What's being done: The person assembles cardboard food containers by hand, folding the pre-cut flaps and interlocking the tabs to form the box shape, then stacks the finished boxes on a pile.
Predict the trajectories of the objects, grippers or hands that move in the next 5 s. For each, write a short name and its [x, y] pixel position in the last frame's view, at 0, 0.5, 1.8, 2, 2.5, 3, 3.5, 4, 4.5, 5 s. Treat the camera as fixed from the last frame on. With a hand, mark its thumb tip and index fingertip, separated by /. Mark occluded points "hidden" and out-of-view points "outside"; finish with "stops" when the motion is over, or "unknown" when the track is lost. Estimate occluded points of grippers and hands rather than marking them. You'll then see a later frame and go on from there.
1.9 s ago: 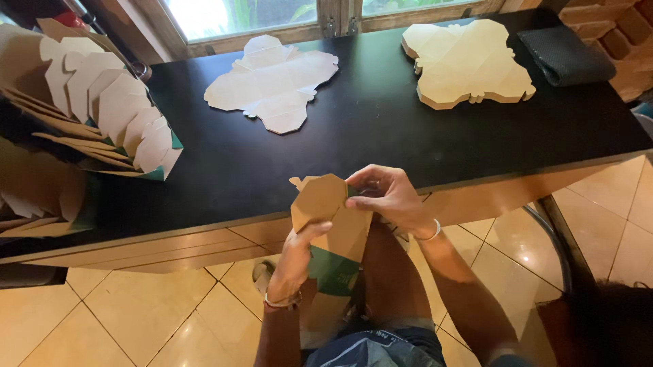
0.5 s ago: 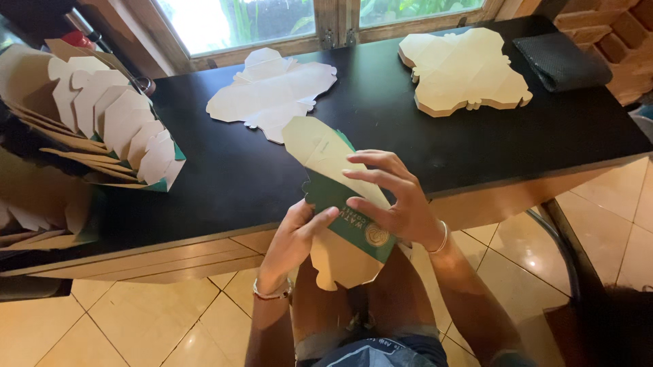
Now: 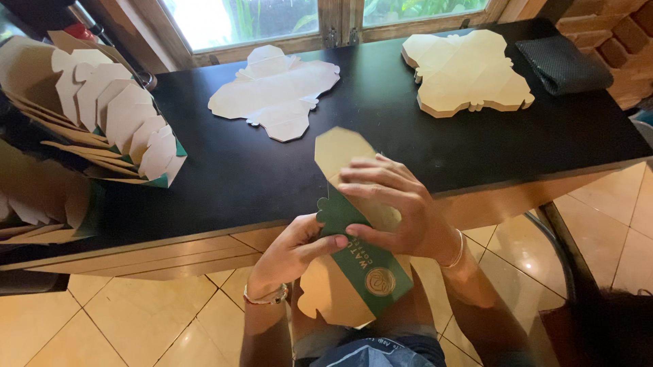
brown and green cardboard food box: [355, 229] [350, 244] [350, 237] [350, 245] [351, 239] [353, 244] [330, 215] [333, 218] [328, 210] [325, 209]
left hand: [344, 237]/[357, 236] [348, 221]/[350, 216] [335, 213]/[330, 219] [341, 214]/[336, 218] [335, 208]/[332, 203] [339, 213]/[334, 210] [305, 203]/[330, 203] [322, 211]/[325, 202] [326, 220]/[338, 230] [322, 221]/[323, 195]
right hand: [344, 233]/[340, 192] [347, 217]/[342, 208] [353, 207]/[354, 176] [354, 215]/[354, 216] [356, 202]/[358, 185] [350, 218]/[365, 192] [350, 253]/[361, 242] [354, 245]/[362, 235] [353, 219]/[363, 220] [352, 219]/[358, 212]

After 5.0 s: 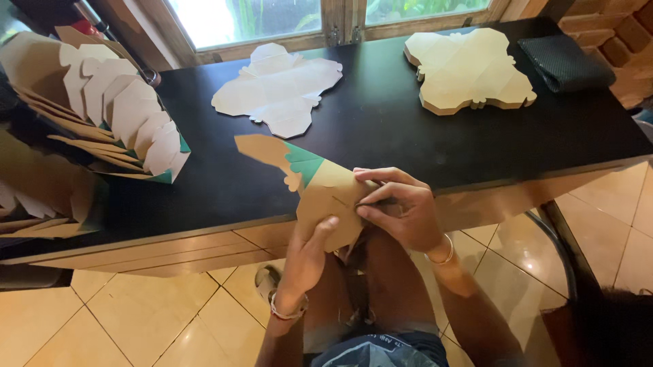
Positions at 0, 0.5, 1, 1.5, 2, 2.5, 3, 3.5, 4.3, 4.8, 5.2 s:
brown and green cardboard food box: [329, 202] [325, 198] [335, 200] [343, 204] [347, 234] [350, 243] [344, 232] [351, 240] [357, 243] [357, 237] [355, 230]
left hand: [325, 214]/[326, 189] [332, 218]/[326, 194] [338, 236]/[333, 190] [331, 201]/[334, 203] [340, 219]/[347, 202] [341, 213]/[349, 217] [342, 200]/[324, 190] [347, 208]/[335, 178] [337, 203]/[338, 206] [343, 203]/[338, 199] [334, 197]/[332, 203]
right hand: [355, 211]/[361, 205] [356, 211]/[363, 192] [366, 223]/[352, 163] [359, 233]/[349, 173] [345, 205]/[344, 170] [346, 212]/[341, 202] [352, 203]/[350, 201] [357, 201]/[358, 202] [365, 189]/[361, 187] [362, 180]/[360, 184] [355, 200]/[355, 187]

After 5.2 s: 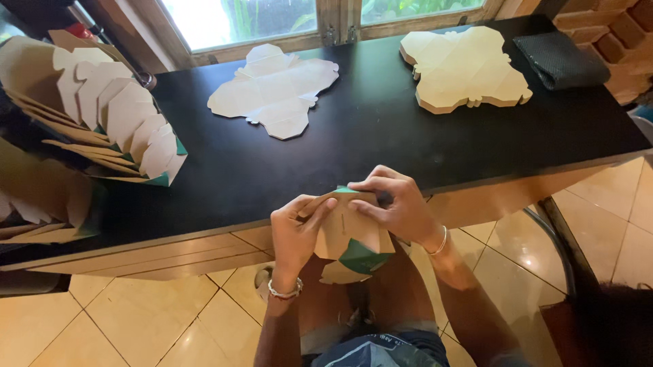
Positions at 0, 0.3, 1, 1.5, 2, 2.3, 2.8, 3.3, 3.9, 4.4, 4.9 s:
brown and green cardboard food box: [353, 232] [356, 250] [356, 241] [352, 242] [349, 233] [351, 239] [355, 249] [355, 260] [363, 260] [357, 259] [355, 260]
left hand: [331, 200]/[330, 205] [339, 205]/[339, 206] [331, 197]/[335, 203] [335, 203]/[337, 209] [327, 204]/[308, 197] [327, 231]/[329, 239] [345, 230]/[341, 223] [342, 238]/[340, 230] [351, 252]/[343, 238] [337, 247]/[335, 235] [335, 246]/[328, 236]
right hand: [353, 202]/[353, 189] [356, 207]/[357, 212] [360, 201]/[362, 188] [350, 214]/[352, 190] [364, 197]/[361, 195] [369, 192]/[373, 185] [375, 211]/[367, 212] [377, 218]/[370, 227] [387, 215]/[373, 231] [380, 226]/[374, 230] [377, 229]/[372, 233]

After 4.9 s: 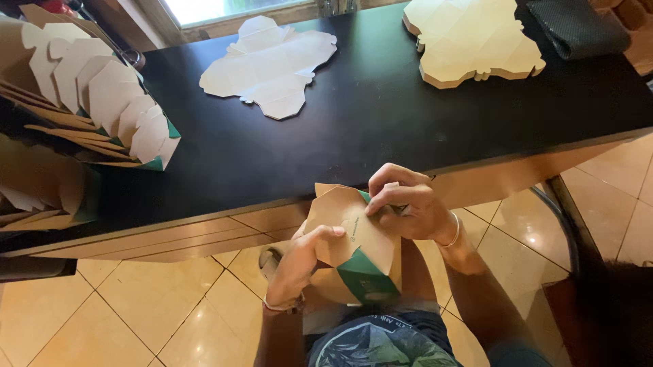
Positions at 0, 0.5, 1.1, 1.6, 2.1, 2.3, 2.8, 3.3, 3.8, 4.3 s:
brown and green cardboard food box: [354, 243] [357, 233] [353, 233] [347, 232] [347, 219] [347, 226] [354, 235] [347, 224] [325, 151] [336, 103]
left hand: [333, 229]/[327, 218] [330, 234]/[328, 214] [339, 242]/[343, 204] [325, 242]/[326, 199] [333, 216]/[332, 196] [339, 220]/[343, 204] [337, 205]/[345, 206] [352, 233]/[331, 200] [345, 199]/[347, 204] [343, 143]/[345, 155]
right hand: [377, 211]/[371, 215] [383, 199]/[368, 193] [376, 216]/[368, 199] [366, 212]/[364, 192] [362, 202]/[371, 190] [362, 207]/[367, 197] [363, 201]/[349, 197] [358, 216]/[361, 203] [367, 181]/[368, 134] [382, 119]/[371, 86]

